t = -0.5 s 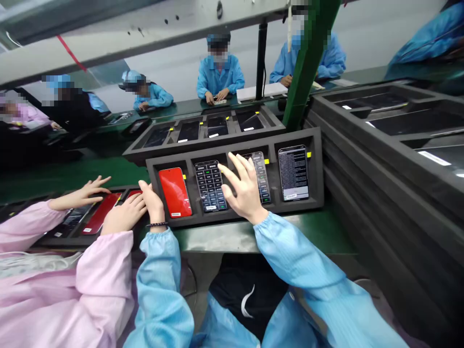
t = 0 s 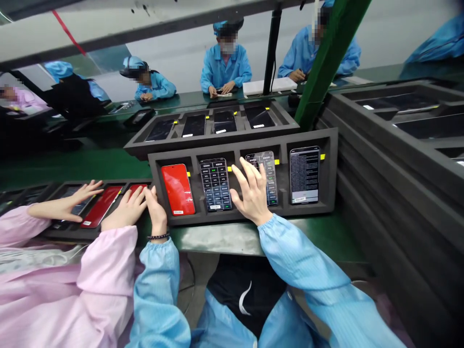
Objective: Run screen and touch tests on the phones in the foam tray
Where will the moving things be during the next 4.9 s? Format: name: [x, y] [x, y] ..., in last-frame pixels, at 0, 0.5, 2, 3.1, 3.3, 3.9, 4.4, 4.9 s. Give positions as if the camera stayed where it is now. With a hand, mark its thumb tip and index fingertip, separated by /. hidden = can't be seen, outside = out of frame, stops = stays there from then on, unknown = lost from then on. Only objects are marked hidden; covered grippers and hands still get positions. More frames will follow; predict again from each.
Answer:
smartphone with yellow-tabbed screen film: [215, 184] [215, 184] [215, 184] [215, 184] [220, 190] [221, 204] [270, 299] outside
right hand: [231, 188]/[228, 168] [232, 210]/[222, 194] [224, 220]/[211, 210] [234, 210]/[223, 204] [236, 210]/[225, 204] [278, 207]/[267, 200] [280, 286]/[297, 309] outside

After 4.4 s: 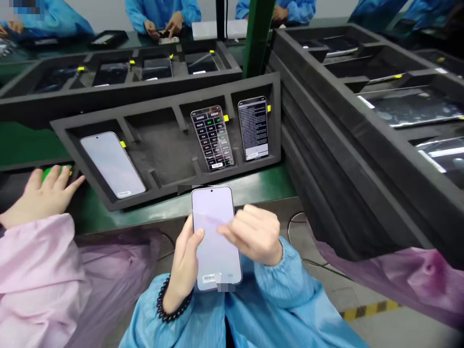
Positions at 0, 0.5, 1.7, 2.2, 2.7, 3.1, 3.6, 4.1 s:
smartphone with yellow-tabbed screen film: [216, 238] [223, 268] [239, 254] [236, 253] [234, 255] [237, 261] [134, 144] [162, 152]
left hand: [202, 224]/[205, 207] [204, 258]/[211, 226] [226, 238]/[234, 215] [225, 241]/[234, 213] [223, 243]/[232, 219] [224, 248]/[236, 224] [144, 152]/[135, 150] [104, 149]/[107, 133]
right hand: [215, 224]/[234, 238] [247, 333]/[252, 300] [249, 205]/[227, 210] [244, 203]/[225, 214] [248, 206]/[229, 221] [244, 204]/[247, 235] [252, 176]/[244, 195] [245, 177]/[241, 193]

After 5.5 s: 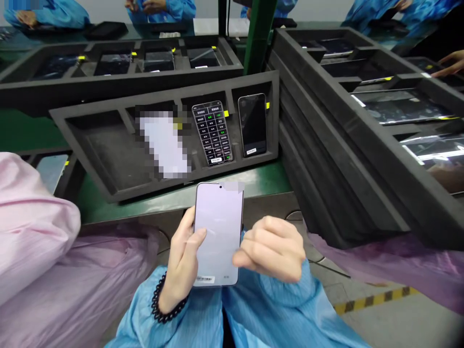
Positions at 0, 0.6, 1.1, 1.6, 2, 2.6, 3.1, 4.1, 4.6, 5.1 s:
smartphone with yellow-tabbed screen film: [218, 234] [223, 263] [235, 237] [236, 241] [241, 240] [237, 240] [54, 152] [125, 155] stops
left hand: [205, 223]/[205, 204] [205, 251]/[205, 220] [226, 235]/[227, 209] [226, 231]/[234, 204] [229, 229]/[232, 203] [226, 230]/[228, 205] [65, 157]/[45, 145] [105, 167]/[92, 158] [127, 178]/[116, 168] [127, 178]/[115, 169]
right hand: [232, 258]/[242, 255] [255, 333]/[254, 292] [233, 211]/[241, 223] [254, 173]/[227, 192] [223, 179]/[221, 188] [230, 176]/[226, 190] [256, 171]/[241, 190] [183, 174]/[176, 167] [174, 186]/[165, 170] [174, 184]/[165, 171]

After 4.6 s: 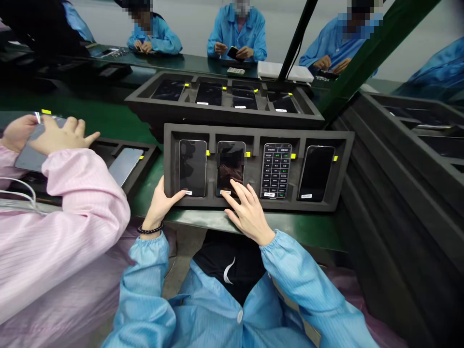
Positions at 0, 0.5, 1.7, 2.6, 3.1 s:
left hand: [187, 189]/[177, 175] [187, 189]/[176, 176] [184, 188]/[175, 176] [185, 189]/[176, 176] [186, 177]/[171, 164]
right hand: [225, 209]/[222, 192] [227, 207]/[222, 193] [228, 207]/[221, 193] [243, 195]/[236, 180] [241, 185]/[238, 168]

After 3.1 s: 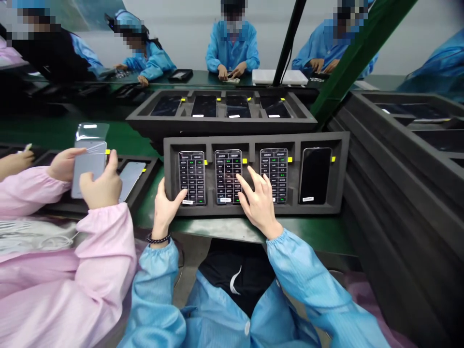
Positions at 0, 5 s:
left hand: [186, 187]/[171, 175] [160, 199]/[161, 208]
right hand: [240, 191]/[236, 175] [296, 199]/[289, 184]

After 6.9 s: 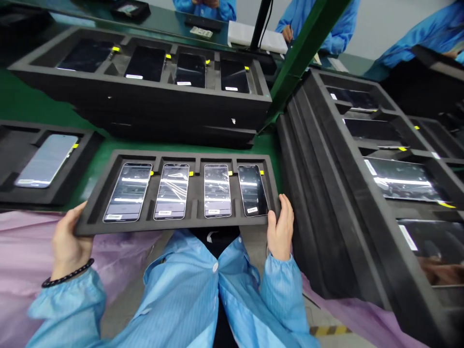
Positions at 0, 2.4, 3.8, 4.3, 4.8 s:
black foam phone tray: [196, 190] [131, 14] [165, 66] stops
left hand: [79, 212]/[93, 204] outside unknown
right hand: [273, 211]/[280, 195] outside outside unknown

